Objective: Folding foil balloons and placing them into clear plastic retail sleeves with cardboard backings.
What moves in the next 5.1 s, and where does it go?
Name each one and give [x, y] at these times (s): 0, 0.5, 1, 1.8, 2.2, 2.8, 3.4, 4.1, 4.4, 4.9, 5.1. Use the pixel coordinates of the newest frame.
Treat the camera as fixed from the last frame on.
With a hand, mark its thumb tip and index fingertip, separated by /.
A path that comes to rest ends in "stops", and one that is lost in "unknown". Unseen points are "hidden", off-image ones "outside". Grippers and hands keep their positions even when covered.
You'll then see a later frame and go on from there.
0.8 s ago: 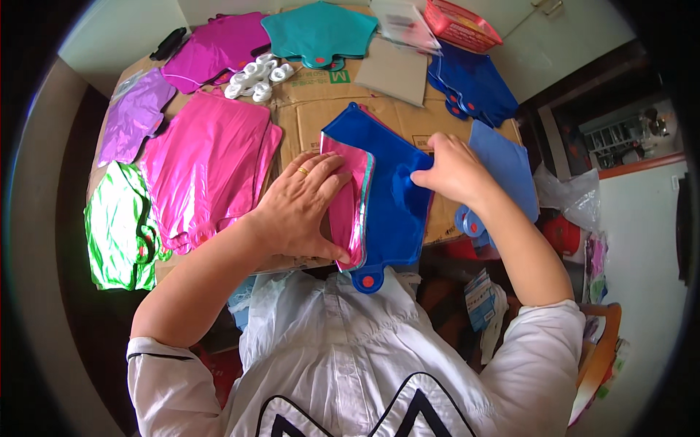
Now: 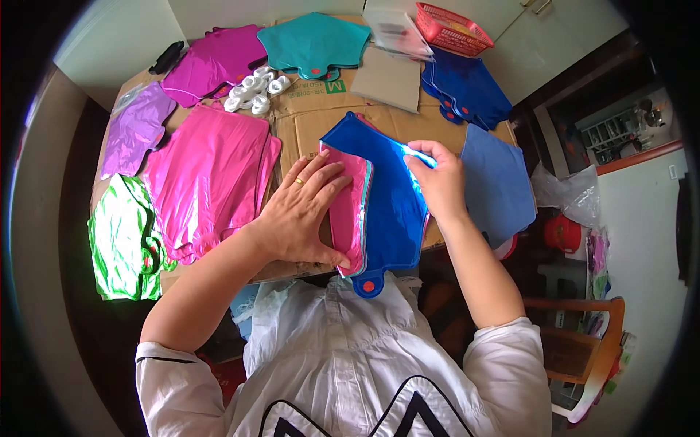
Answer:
stack of pink and blue foil balloons: [375, 201] [377, 201] [376, 206] [376, 205] [374, 205] [376, 200] [375, 199] [360, 198] stops
right hand: [409, 158]/[411, 148] [380, 129]/[394, 127] [348, 111]/[353, 104] [348, 123]/[337, 112] [346, 125]/[334, 117] [375, 116]/[382, 97] [408, 180]/[414, 165] [346, 185]/[354, 176] [354, 206]/[358, 191] [366, 193]/[357, 172] [367, 177]/[365, 140]

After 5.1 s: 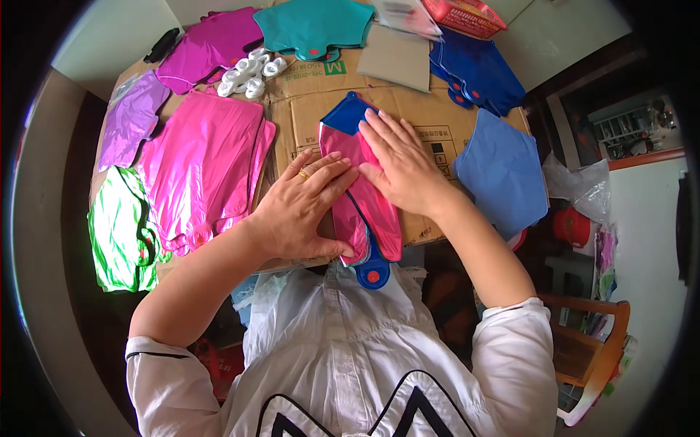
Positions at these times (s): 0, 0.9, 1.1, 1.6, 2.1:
stack of pink and blue foil balloons: [360, 188] [361, 190] [366, 170] [382, 202] [378, 302]
left hand: [349, 254]/[356, 169] [354, 251]/[355, 165] [323, 172]/[313, 133] [361, 220]/[367, 224] [345, 263]/[368, 258]
right hand: [368, 163]/[366, 124] [364, 175]/[367, 175] [372, 177]/[368, 178] [395, 233]/[383, 223] [418, 259]/[401, 270]

